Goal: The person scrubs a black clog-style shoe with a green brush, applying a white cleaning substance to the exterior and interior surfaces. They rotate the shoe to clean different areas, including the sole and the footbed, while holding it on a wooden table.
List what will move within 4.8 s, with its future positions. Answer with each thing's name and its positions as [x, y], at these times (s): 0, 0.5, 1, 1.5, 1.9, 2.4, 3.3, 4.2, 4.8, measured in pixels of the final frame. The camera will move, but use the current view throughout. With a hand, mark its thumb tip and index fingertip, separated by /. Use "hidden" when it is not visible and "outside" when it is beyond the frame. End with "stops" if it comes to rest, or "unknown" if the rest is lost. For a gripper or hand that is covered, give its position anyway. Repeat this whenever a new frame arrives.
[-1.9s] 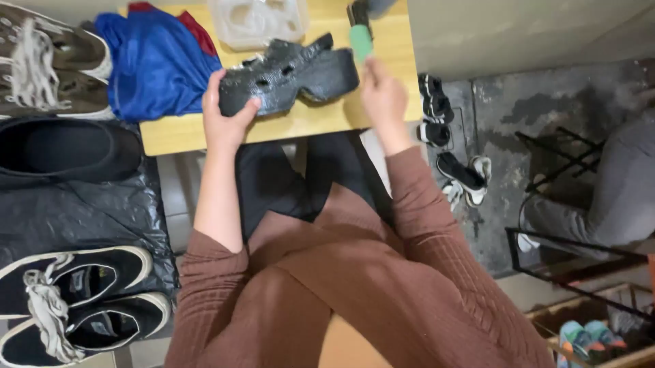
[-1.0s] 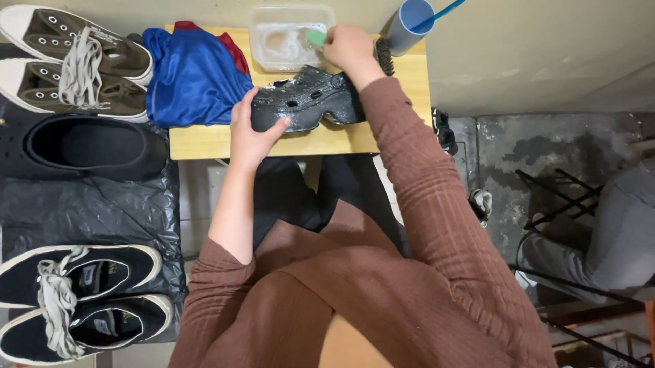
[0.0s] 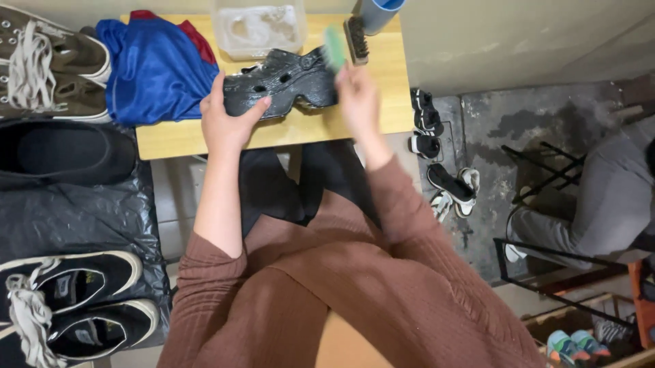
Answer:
green scrub brush: [336, 53] [338, 77] [318, 96] [341, 87] [332, 97] [308, 101] [257, 106] [330, 91] [341, 82]
left hand: [266, 100]/[222, 73] [269, 104]/[226, 75] [268, 104]/[226, 76] [267, 101]/[225, 75] [266, 101]/[229, 75] [268, 107]/[226, 78] [231, 94]/[225, 76] [268, 104]/[228, 76] [264, 103]/[224, 78]
right hand: [344, 70]/[342, 87] [341, 98]/[341, 94] [323, 123]/[324, 115] [340, 117]/[342, 111] [341, 123]/[339, 115] [316, 126]/[316, 121] [273, 135]/[269, 124] [335, 116]/[335, 113] [346, 101]/[343, 106]

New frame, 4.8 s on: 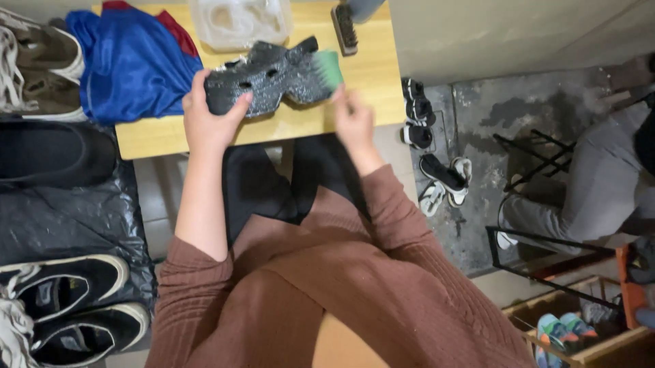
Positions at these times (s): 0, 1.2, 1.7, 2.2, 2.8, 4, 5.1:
black platform clog with charms: [272, 78] [277, 82] [271, 76] [270, 74] [271, 76] [273, 81] [278, 100]
green scrub brush: [331, 74] [273, 69] [227, 83] [222, 117] [285, 84] [347, 81] [285, 10]
left hand: [251, 97]/[208, 71] [262, 115]/[205, 69] [250, 114]/[169, 90] [258, 111]/[185, 99] [260, 112]/[208, 78] [258, 128]/[207, 84] [263, 145]/[211, 97]
right hand: [336, 94]/[334, 99] [283, 101]/[284, 101] [244, 111]/[252, 104] [254, 137]/[248, 112] [300, 112]/[296, 109] [350, 104]/[349, 103] [298, 23]/[296, 18]

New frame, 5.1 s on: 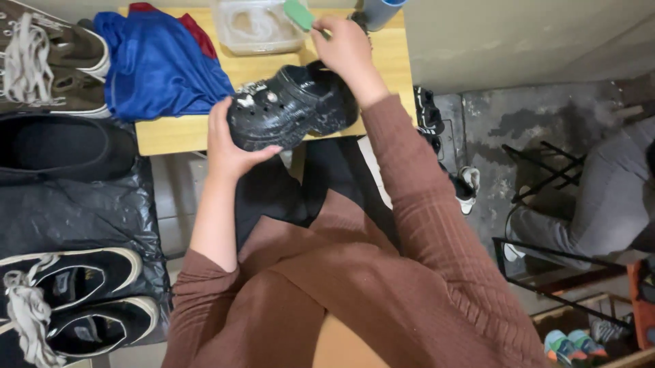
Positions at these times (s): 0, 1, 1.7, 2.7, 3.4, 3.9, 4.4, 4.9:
black platform clog with charms: [293, 104] [286, 88] [288, 93] [293, 95] [295, 88] [292, 87] [296, 87] [295, 103]
green scrub brush: [302, 17] [286, 27] [312, 80] [314, 81] [342, 76] [357, 89] [371, 89] [316, 88]
left hand: [276, 147]/[229, 100] [285, 112]/[228, 76] [280, 127]/[216, 83] [280, 129]/[234, 83] [279, 122]/[235, 77] [278, 117]/[235, 71] [276, 118]/[234, 72] [275, 145]/[225, 89]
right hand: [315, 31]/[312, 26] [311, 44]/[315, 49] [323, 105]/[328, 101] [320, 109]/[320, 110] [342, 103]/[340, 106] [353, 115]/[355, 116] [372, 111]/[369, 116] [327, 111]/[326, 109]

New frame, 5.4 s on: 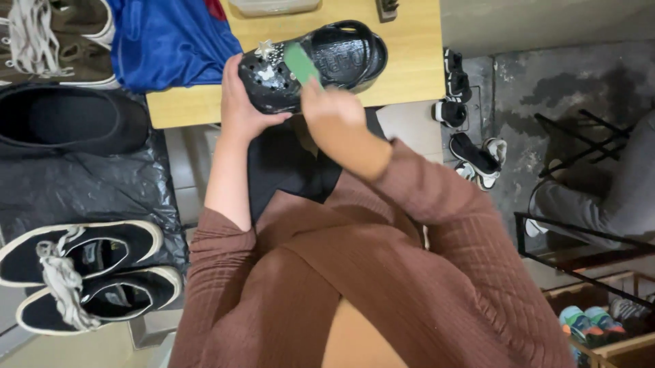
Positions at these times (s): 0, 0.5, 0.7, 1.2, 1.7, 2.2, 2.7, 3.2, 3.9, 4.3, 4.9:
green scrub brush: [302, 65] [295, 52] [321, 92] [325, 99] [380, 52] [366, 64] [337, 61] [317, 48] [334, 60] [343, 61] [334, 58]
left hand: [289, 114]/[240, 57] [287, 112]/[238, 55] [289, 115]/[242, 58] [288, 113]/[242, 56] [287, 120]/[235, 56] [321, 60]/[289, 32] [316, 57]/[297, 30] [316, 56]/[298, 29] [314, 60]/[296, 35] stops
right hand: [320, 101]/[312, 78] [312, 87]/[305, 64] [340, 128]/[332, 102] [344, 131]/[338, 108] [391, 72]/[387, 73] [382, 73]/[383, 67] [353, 54]/[350, 58] [319, 47]/[314, 44] [348, 56]/[344, 54] [362, 55]/[359, 49] [348, 57]/[357, 69]

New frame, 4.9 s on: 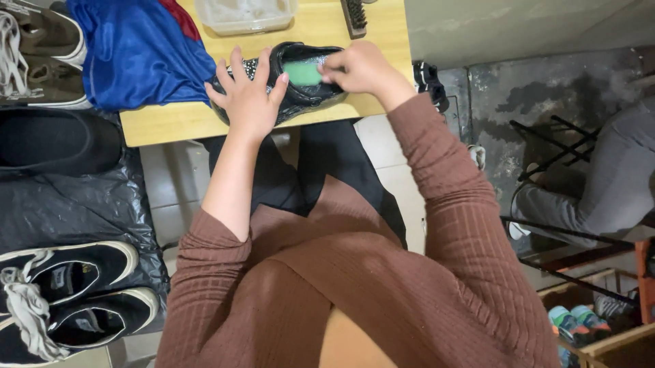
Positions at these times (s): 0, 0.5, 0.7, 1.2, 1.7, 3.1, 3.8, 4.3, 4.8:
green scrub brush: [306, 73] [331, 84] [329, 62] [305, 62] [298, 56] hidden [297, 64] stops
right hand: [319, 71]/[328, 82] [349, 81]/[353, 79] [346, 57]/[344, 51] [320, 63]/[316, 59] [316, 40]/[321, 44] [297, 59]/[295, 63] [305, 46]/[313, 56] [302, 65]/[301, 65] [298, 62]/[303, 62]

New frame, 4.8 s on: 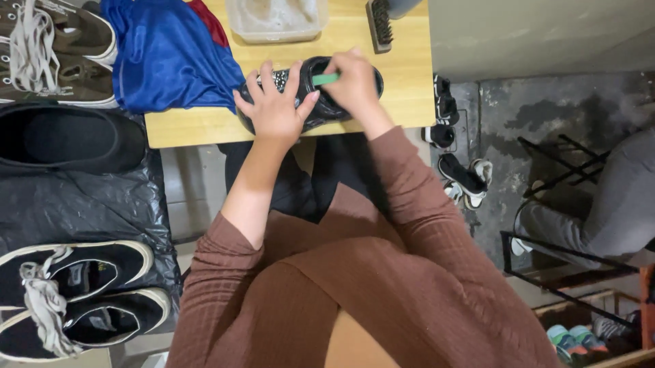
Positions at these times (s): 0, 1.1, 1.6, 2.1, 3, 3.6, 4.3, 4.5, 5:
green scrub brush: [325, 79] [334, 98] [344, 104] [391, 75] [350, 103] [357, 99] [342, 88] [368, 81] [336, 80]
left hand: [316, 91]/[296, 65] [314, 89]/[297, 65] [315, 90]/[297, 67] [315, 91]/[297, 65] [331, 125]/[300, 67] stops
right hand: [326, 77]/[331, 78] [336, 86]/[342, 93] [354, 89]/[360, 101] [420, 82]/[427, 76] [363, 93]/[376, 98] [379, 88]/[393, 92] [360, 86]/[369, 101] [387, 75]/[409, 85] [356, 77]/[359, 84]

